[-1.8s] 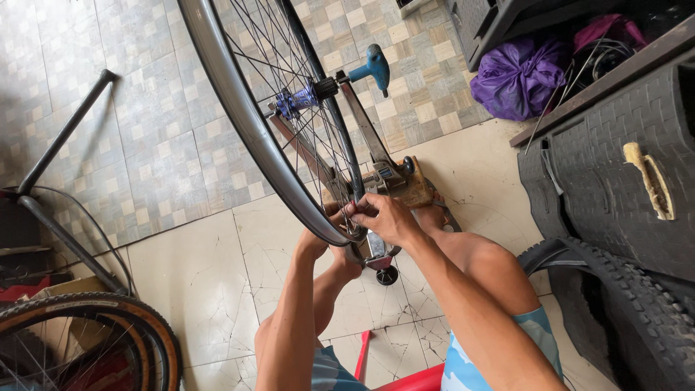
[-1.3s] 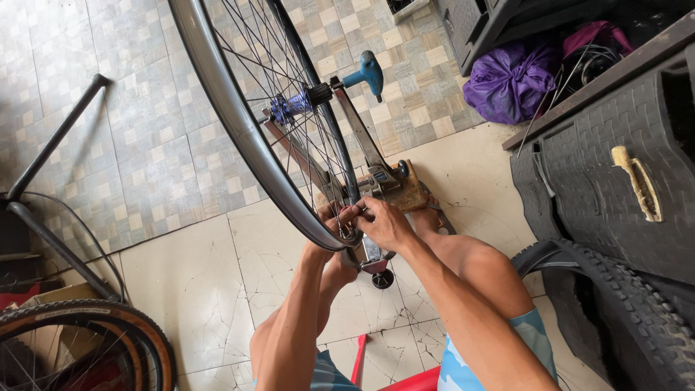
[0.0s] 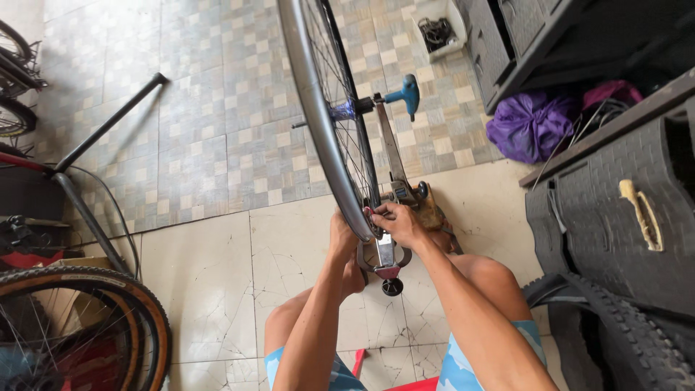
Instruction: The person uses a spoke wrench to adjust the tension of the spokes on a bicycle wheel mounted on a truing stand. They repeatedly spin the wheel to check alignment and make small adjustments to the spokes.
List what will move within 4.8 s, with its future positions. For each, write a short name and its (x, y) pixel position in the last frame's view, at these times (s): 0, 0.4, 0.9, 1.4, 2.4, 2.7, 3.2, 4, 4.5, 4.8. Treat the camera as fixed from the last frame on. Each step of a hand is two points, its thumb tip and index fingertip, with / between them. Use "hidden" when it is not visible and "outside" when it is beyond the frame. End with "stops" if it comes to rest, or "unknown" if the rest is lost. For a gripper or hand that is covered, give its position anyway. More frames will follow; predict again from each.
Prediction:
red spoke wrench: (370, 212) (364, 212) (356, 212) (365, 209) (383, 202) (383, 205) (376, 211) stops
left hand: (365, 209)/(360, 212) (361, 215)/(359, 218) (254, 274)/(307, 212) (308, 228)/(334, 212) (366, 209)/(364, 206) (365, 204)/(366, 204) (375, 211)/(375, 213) (382, 210)/(372, 216) (376, 212)/(374, 218) (372, 210)/(373, 219)
right hand: (372, 217)/(373, 216) (373, 222)/(372, 218) (373, 218)/(372, 215) (375, 218)/(373, 216) (384, 208)/(388, 209) (380, 212)/(386, 210) (376, 219)/(383, 208) (379, 221)/(373, 212) (383, 218)/(382, 215) (382, 213)/(383, 213)

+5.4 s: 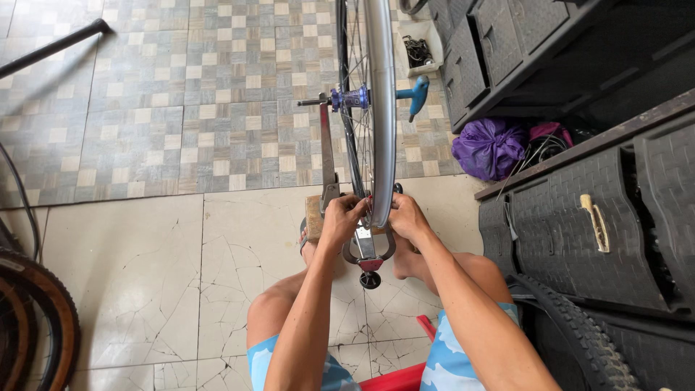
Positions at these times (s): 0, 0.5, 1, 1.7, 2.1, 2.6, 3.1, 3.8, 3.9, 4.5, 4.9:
bicycle wheel with silver rim and blue hub: (364, 98) (358, 97) (360, 98) (350, 96) (346, 96) (351, 98) (367, 100) (357, 99) (350, 98) (341, 100) (348, 102)
left hand: (366, 199)/(365, 209) (357, 195)/(355, 191) (356, 190)/(353, 188) (362, 185)/(360, 199) (366, 184)/(363, 186) (374, 191)/(364, 196) (369, 201)/(366, 209) (370, 200)/(368, 199) (371, 201)/(368, 196) (360, 197)/(354, 196) (359, 194)/(359, 196)

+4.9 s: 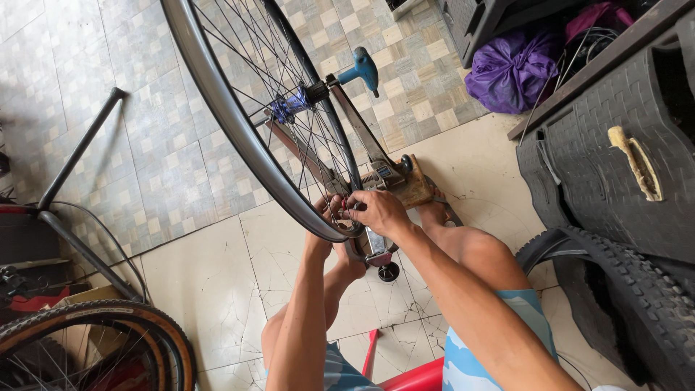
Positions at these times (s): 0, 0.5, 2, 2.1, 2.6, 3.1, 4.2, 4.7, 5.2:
red spoke wrench: (346, 205) (345, 210) (359, 191) (359, 194) (352, 204) hidden (356, 204) stops
left hand: (336, 198)/(342, 197) (337, 207)/(347, 209) (345, 196)/(347, 204) (345, 196)/(346, 207) (334, 205)/(338, 206) (351, 211)/(353, 201) (347, 203)/(352, 205) stops
right hand: (345, 214)/(352, 205) (340, 221)/(348, 209) (361, 196)/(366, 194) (360, 199)/(366, 198) (352, 214)/(357, 207) (350, 216)/(356, 201) (359, 209)/(357, 205) (358, 206)/(362, 204) (350, 211)/(358, 205)

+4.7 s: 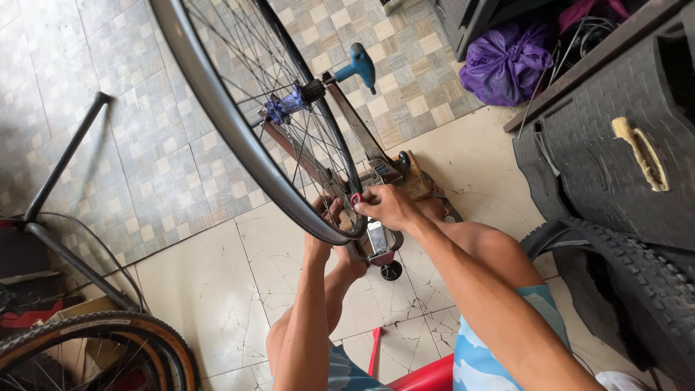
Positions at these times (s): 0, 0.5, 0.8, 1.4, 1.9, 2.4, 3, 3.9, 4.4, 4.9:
bicycle wheel with silver rim and blue hub: (285, 106) (287, 104) (288, 108) (291, 107) (296, 107) (304, 102) (307, 100) (284, 110) (286, 110) (289, 106)
red spoke wrench: (355, 200) (354, 204) (348, 210) (350, 205) hidden hidden hidden (369, 182) (362, 200) (353, 206)
left hand: (340, 201)/(339, 205) (344, 200)/(341, 201) (338, 200)/(343, 200) (341, 208)/(347, 198) (343, 207)/(350, 202) (342, 204)/(348, 199) (346, 203)/(350, 200) (344, 192)/(348, 191) (344, 189)/(347, 185) (337, 201)/(350, 200)
right hand: (358, 208)/(361, 205) (350, 213)/(358, 206) (347, 217)/(353, 206) (349, 219)/(358, 203) (357, 218)/(354, 206) (346, 219)/(359, 206) (351, 221)/(355, 211) (365, 185)/(373, 194) (357, 208)/(368, 207) (354, 216)/(361, 209)

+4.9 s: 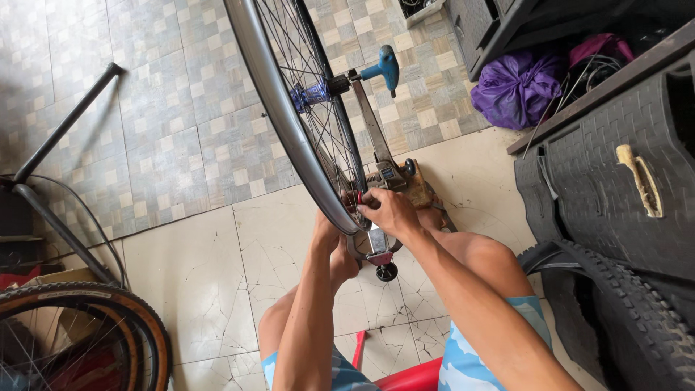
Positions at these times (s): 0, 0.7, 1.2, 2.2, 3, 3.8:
left hand: (344, 192)/(355, 194) (365, 201)/(361, 209) (366, 195)/(366, 195) (351, 202)/(351, 206) (350, 196)/(359, 193) (358, 205)/(359, 210)

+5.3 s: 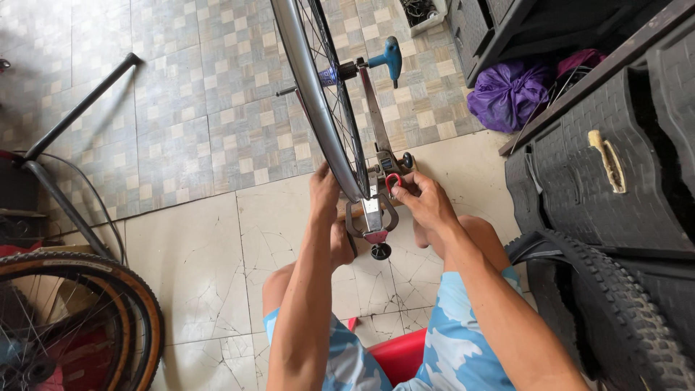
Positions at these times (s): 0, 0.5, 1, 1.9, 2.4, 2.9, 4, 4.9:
left hand: (337, 161)/(344, 160) (336, 174)/(331, 162) (352, 197)/(345, 185) (344, 187)/(334, 174) (344, 188)/(334, 175) (346, 190)/(338, 180) (347, 189)/(340, 180) (349, 195)/(337, 179)

